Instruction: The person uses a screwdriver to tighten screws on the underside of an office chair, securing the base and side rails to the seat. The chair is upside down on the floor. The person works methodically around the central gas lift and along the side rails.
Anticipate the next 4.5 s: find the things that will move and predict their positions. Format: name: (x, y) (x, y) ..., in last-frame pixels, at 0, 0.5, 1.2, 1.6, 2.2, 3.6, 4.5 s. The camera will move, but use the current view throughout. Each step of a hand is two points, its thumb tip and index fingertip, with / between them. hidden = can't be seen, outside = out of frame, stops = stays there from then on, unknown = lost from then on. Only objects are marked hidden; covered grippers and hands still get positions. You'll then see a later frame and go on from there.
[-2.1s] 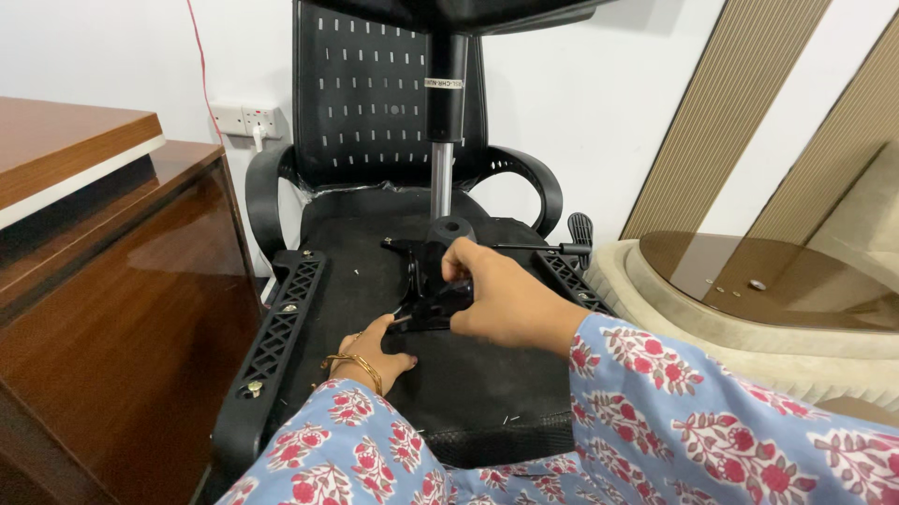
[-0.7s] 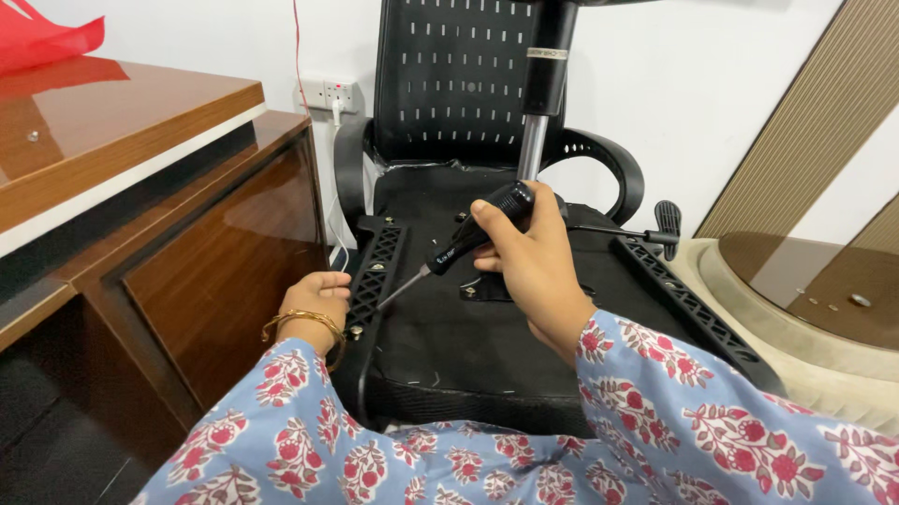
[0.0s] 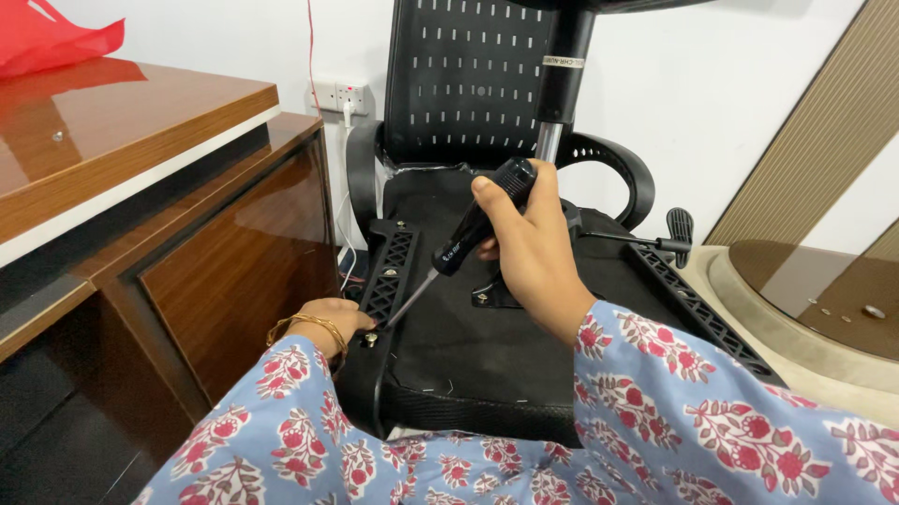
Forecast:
black-handled screwdriver: (464, 241) (442, 246) (380, 248) (406, 216) (402, 231) (410, 224) (413, 231)
left hand: (357, 318)/(353, 310) (347, 319)/(351, 312) (357, 274)/(375, 257) (398, 284)/(390, 262) (396, 272)/(397, 259) (402, 268)/(407, 253) (403, 278)/(399, 257)
right hand: (481, 184)/(503, 176) (450, 199)/(475, 187) (367, 232)/(389, 176) (388, 229)/(410, 169) (387, 212)/(382, 150) (417, 216)/(414, 169) (412, 215)/(420, 160)

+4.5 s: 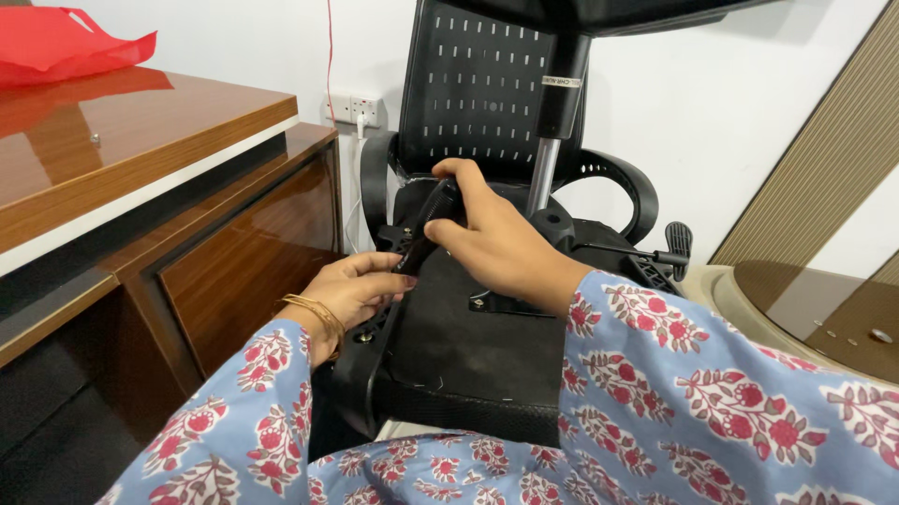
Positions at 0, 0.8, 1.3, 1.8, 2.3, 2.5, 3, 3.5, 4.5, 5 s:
black-handled screwdriver: (423, 238) (415, 251) (403, 255) (476, 278) (483, 328) (484, 329) (484, 329) (498, 302) (427, 289) (430, 272)
left hand: (412, 285)/(410, 265) (409, 301)/(397, 274) (393, 313)/(386, 281) (368, 340)/(354, 323) (374, 343)/(360, 344) (370, 335)/(366, 333) (370, 338)/(363, 334) (373, 324)/(376, 307) (373, 334)/(389, 304) (392, 315)/(391, 306)
right hand: (423, 223)/(432, 173) (402, 234)/(436, 196) (395, 244)/(414, 196) (503, 248)/(523, 248) (529, 306)/(534, 317) (531, 309)/(535, 321) (530, 310)/(534, 322) (536, 282)/(557, 279) (424, 294)/(451, 265) (444, 275)/(457, 231)

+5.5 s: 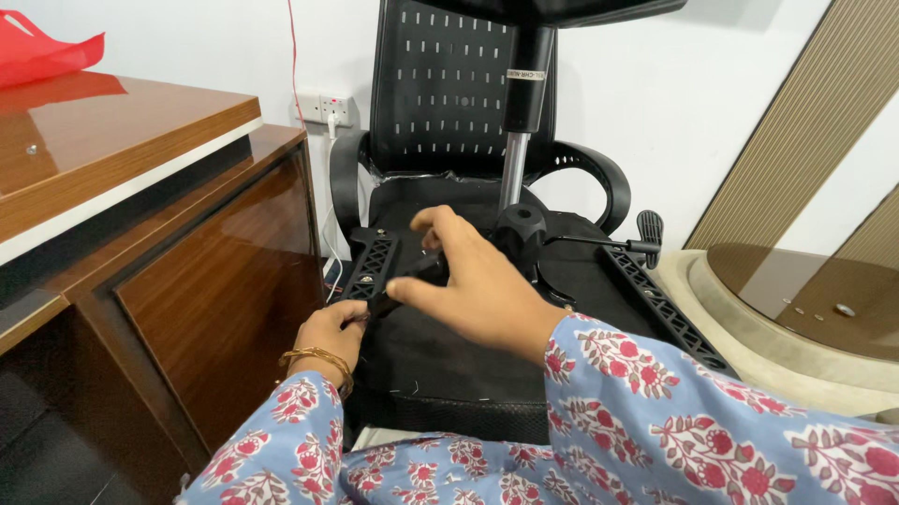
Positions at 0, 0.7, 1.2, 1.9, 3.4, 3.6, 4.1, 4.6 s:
right hand: (387, 285)/(415, 220) (421, 291)/(438, 253) (414, 293)/(438, 256) (395, 293)/(421, 229) (413, 276)/(444, 256) (424, 298)/(425, 241) (419, 272)/(439, 248) (419, 274)/(447, 247)

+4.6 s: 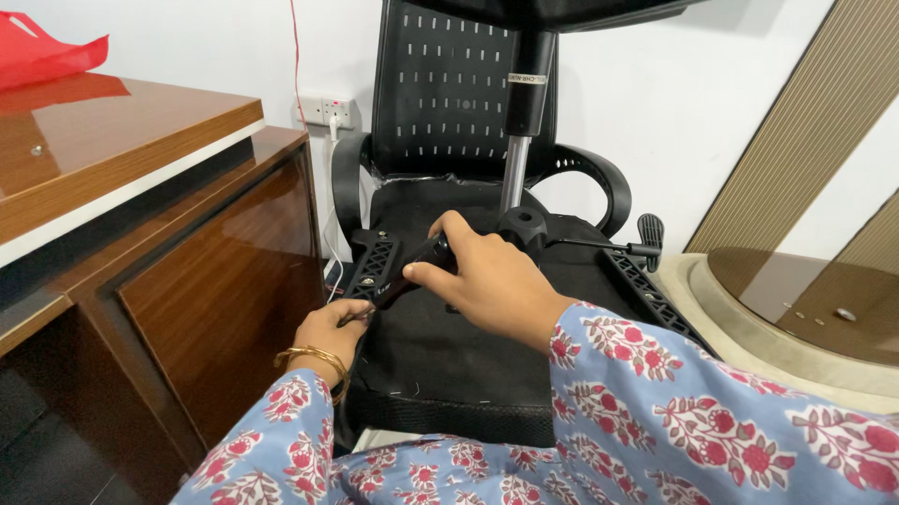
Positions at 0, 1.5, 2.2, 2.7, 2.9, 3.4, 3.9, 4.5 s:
right hand: (417, 277)/(445, 249) (414, 273)/(441, 245) (400, 281)/(404, 220) (413, 296)/(409, 237) (416, 283)/(442, 246) (414, 288)/(433, 244) (413, 290)/(421, 227) (413, 297)/(437, 264)

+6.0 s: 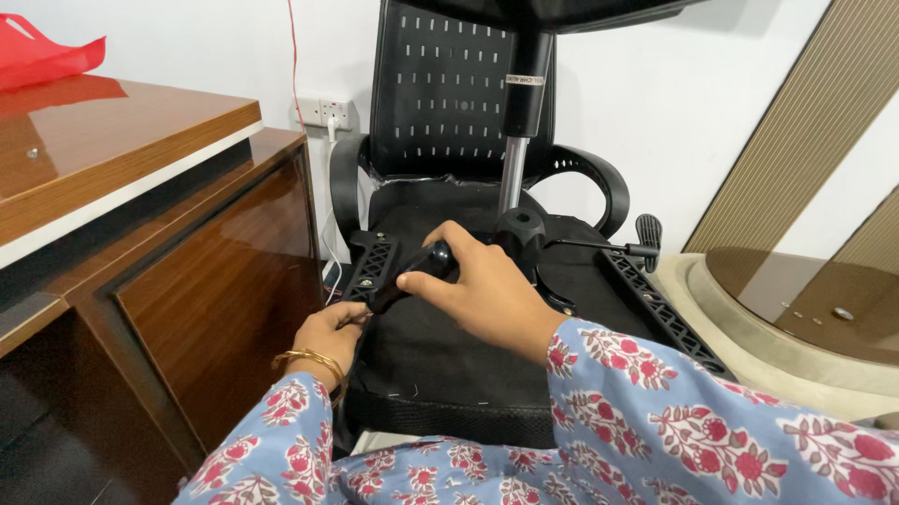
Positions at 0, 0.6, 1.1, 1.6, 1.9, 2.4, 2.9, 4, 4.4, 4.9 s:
black-handled screwdriver: (402, 276) (410, 276) (411, 285) (411, 282) (411, 276) (405, 283) (404, 286) (455, 267) (432, 228) (408, 208)
left hand: (358, 326)/(367, 309) (359, 329)/(369, 310) (360, 331)/(368, 313) (364, 327)/(369, 311) (366, 321)/(370, 308) (365, 323)/(367, 308) (361, 326)/(368, 308) (361, 317)/(356, 288) (385, 295)/(362, 258) (382, 297)/(360, 257)
right hand: (419, 288)/(440, 265) (417, 283)/(445, 255) (419, 284)/(453, 278) (421, 289)/(442, 266) (407, 289)/(427, 234) (409, 279)/(445, 252) (411, 279)/(451, 261) (494, 240)/(497, 253) (455, 204)/(468, 196) (412, 183)/(428, 166)

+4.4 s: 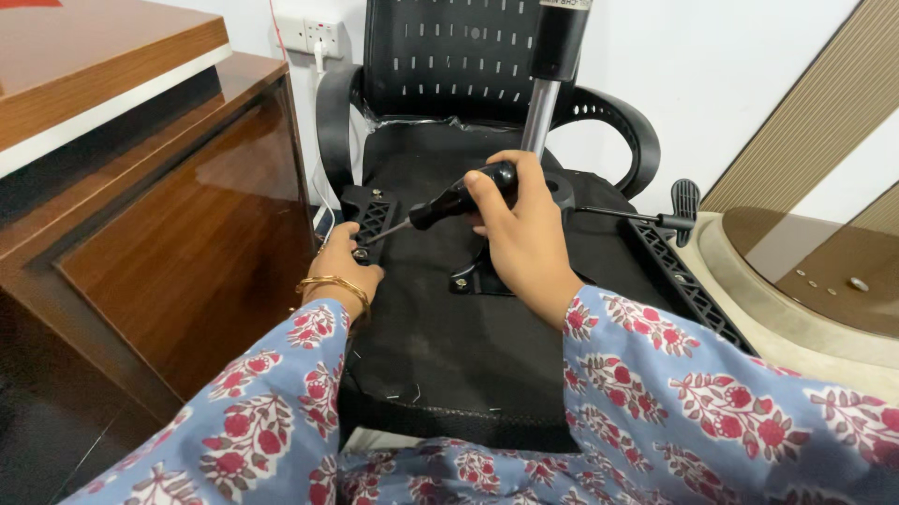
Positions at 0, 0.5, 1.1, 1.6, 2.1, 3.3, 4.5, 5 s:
black-handled screwdriver: (441, 208) (412, 182) (390, 171) (375, 169) (362, 161) (377, 187) (377, 185) (380, 195)
left hand: (379, 272)/(352, 227) (376, 274)/(350, 226) (378, 278)/(354, 235) (380, 272)/(356, 237) (368, 244)/(362, 245) (372, 254)/(360, 250) (366, 259)/(357, 251) (365, 260)/(358, 254)
right hand: (472, 179)/(487, 167) (419, 149)/(438, 126) (391, 142)/(406, 115) (371, 139)/(390, 118) (350, 129)/(347, 65) (381, 153)/(399, 154) (379, 170)/(395, 140) (393, 170)/(411, 139)

